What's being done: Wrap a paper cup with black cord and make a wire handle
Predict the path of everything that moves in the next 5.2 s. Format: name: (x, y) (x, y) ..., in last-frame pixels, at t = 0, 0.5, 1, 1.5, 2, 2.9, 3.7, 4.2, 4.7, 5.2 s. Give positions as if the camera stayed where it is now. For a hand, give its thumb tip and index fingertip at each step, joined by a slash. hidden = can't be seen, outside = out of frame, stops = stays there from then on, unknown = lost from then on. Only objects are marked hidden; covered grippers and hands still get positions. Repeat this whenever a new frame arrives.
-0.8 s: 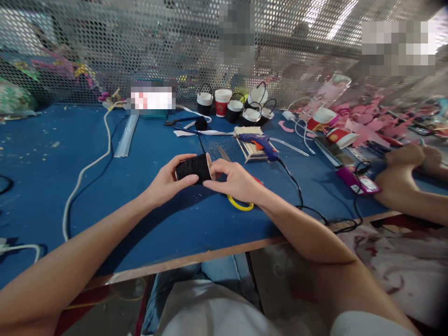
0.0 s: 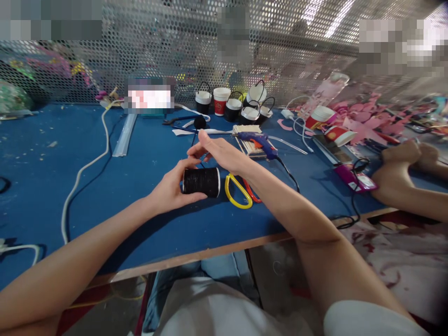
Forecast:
paper cup wrapped in black cord: (202, 182) (196, 173) (194, 172) (191, 169) (188, 168) (188, 167) (191, 167) stops
blue hot glue gun: (260, 142) (260, 142) (260, 140) (251, 134) (243, 162) (241, 164) (242, 161) stops
left hand: (204, 197)/(202, 163) (201, 185)/(199, 160) (200, 182)/(197, 159) (197, 179)/(194, 156) (194, 173)/(190, 156) (194, 175)/(190, 155) (194, 179)/(195, 156) (195, 182)/(199, 161) stops
right hand: (197, 131)/(189, 158) (263, 120)/(256, 128) (260, 148)/(263, 147) (247, 150)/(249, 148) (236, 172)/(235, 173) (235, 174)/(236, 172) (236, 171)/(236, 170) (234, 167)/(233, 163) stops

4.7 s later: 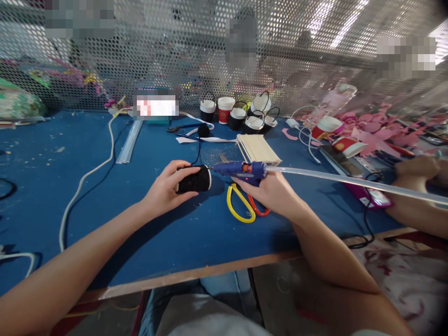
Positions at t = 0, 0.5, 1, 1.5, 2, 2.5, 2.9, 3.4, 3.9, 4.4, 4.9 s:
blue hot glue gun: (244, 172) (244, 172) (244, 176) (243, 178) (244, 172) (242, 169) (243, 171) (245, 174) (261, 142) (258, 145) (264, 152)
left hand: (196, 192)/(201, 170) (195, 191)/(200, 170) (196, 188)/(195, 164) (195, 185)/(192, 163) (195, 190)/(198, 167) (196, 193)/(202, 172) (196, 191)/(199, 168) (195, 187)/(193, 163) (193, 180)/(189, 161) (195, 184)/(191, 162) (201, 201)/(198, 163)
right hand: (238, 180)/(238, 177) (238, 181)/(235, 175) (238, 184)/(240, 185) (238, 187)/(239, 186) (237, 182)/(237, 177) (235, 178)/(238, 177) (238, 180)/(238, 178) (238, 183)/(238, 182) (256, 150)/(262, 160) (257, 147)/(267, 152) (208, 165)/(210, 177)

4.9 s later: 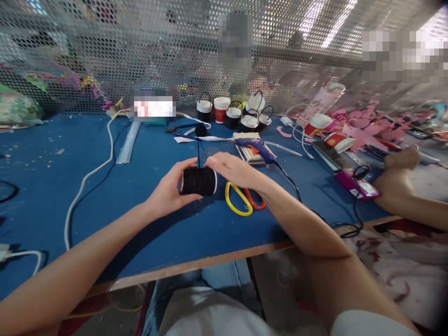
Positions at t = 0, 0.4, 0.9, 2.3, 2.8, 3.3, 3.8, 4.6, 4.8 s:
paper cup wrapped in black cord: (199, 181) (200, 184) (199, 187) (200, 185) (199, 184) (195, 175) (192, 177) (201, 193) (199, 191)
black cord: (198, 152) (203, 151) (212, 146) (206, 151) (203, 152) (201, 150) (201, 150) (203, 151) (205, 151)
left hand: (201, 196)/(197, 160) (202, 198)/(198, 162) (203, 196)/(199, 177) (203, 200)/(200, 173) (204, 198)/(199, 171) (200, 189)/(193, 164) (199, 185)/(195, 167) (206, 206)/(208, 176) (205, 203)/(207, 177)
right hand: (206, 161)/(209, 173) (205, 163)/(207, 163) (216, 154)/(219, 157) (208, 164)/(214, 166) (208, 164)/(212, 168) (202, 179)/(202, 180) (211, 164)/(210, 167) (208, 154)/(195, 171) (210, 158)/(205, 168)

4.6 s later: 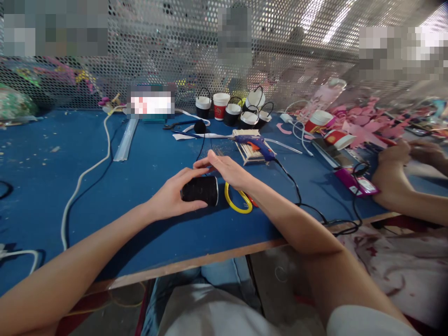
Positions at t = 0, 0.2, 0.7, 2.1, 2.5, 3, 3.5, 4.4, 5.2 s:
paper cup wrapped in black cord: (200, 190) (198, 188) (193, 178) (188, 170) (188, 170) (187, 170) (188, 172) (193, 175) (189, 171)
blue hot glue gun: (258, 145) (258, 145) (257, 144) (244, 156) (241, 161) (241, 164) (241, 163) (239, 160) (243, 160)
left hand: (206, 204)/(207, 173) (204, 201)/(206, 175) (201, 190)/(197, 165) (195, 182)/(192, 157) (195, 183)/(192, 158) (196, 181)/(190, 158) (196, 184)/(193, 160) (196, 187)/(199, 167) (195, 183)/(194, 160)
right hand: (207, 151)/(194, 168) (209, 155)/(204, 166) (261, 148)/(262, 147) (234, 168)/(234, 167) (233, 171)/(232, 168) (234, 175)/(232, 172) (234, 173)/(233, 170) (233, 170)/(234, 170) (234, 170)/(234, 166)

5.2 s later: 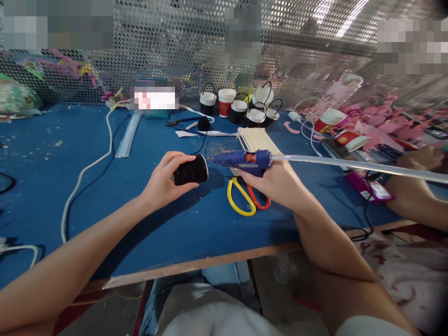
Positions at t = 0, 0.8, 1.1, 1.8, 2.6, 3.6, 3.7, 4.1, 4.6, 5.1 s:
paper cup wrapped in black cord: (190, 170) (191, 171) (190, 171) (189, 170) (188, 168) (196, 177) (199, 181) (202, 186) stops
blue hot glue gun: (249, 161) (246, 163) (246, 165) (246, 168) (253, 157) (265, 146) stops
black cord: (204, 142) (204, 142) (204, 142) (204, 142) (204, 142) (204, 142) (204, 142) (211, 148) (221, 141) (218, 144)
left hand: (197, 183)/(196, 159) (198, 183)/(195, 159) (198, 182)/(193, 158) (197, 179)/(191, 158) (196, 178)/(190, 157) (202, 192)/(201, 162) (203, 195)/(202, 167) (206, 204)/(204, 174) (205, 200)/(203, 176) (206, 204)/(205, 177)
right hand: (238, 171)/(238, 166) (238, 174)/(237, 169) (238, 176)/(238, 173) (238, 179)/(241, 179) (243, 170)/(246, 170) (241, 140)/(237, 150) (223, 148)/(216, 166) (207, 163)/(207, 165) (221, 151)/(225, 159) (215, 156)/(221, 163)

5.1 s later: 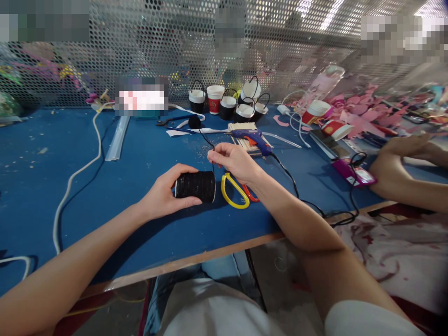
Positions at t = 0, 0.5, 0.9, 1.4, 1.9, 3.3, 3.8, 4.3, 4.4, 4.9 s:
paper cup wrapped in black cord: (195, 186) (195, 185) (195, 184) (195, 183) (194, 183) (188, 171) (188, 176) (193, 181) (194, 181) (197, 184)
black cord: (207, 140) (206, 141) (206, 142) (204, 142) (202, 143) (195, 143) (195, 143) (199, 148) (197, 148) (190, 148)
left hand: (200, 200)/(197, 174) (199, 201)/(198, 173) (200, 200)/(197, 172) (199, 201)/(197, 171) (200, 201)/(197, 171) (196, 185)/(186, 159) (192, 181)/(192, 164) (200, 195)/(196, 168) (201, 197)/(197, 169) (201, 202)/(199, 169)
right hand: (205, 152)/(213, 159) (203, 158)/(212, 164) (203, 159)/(211, 165) (203, 159)/(211, 165) (204, 160)/(210, 165) (194, 178)/(195, 176) (198, 188)/(199, 183) (215, 153)/(203, 153) (216, 152)/(200, 156) (208, 152)/(192, 164)

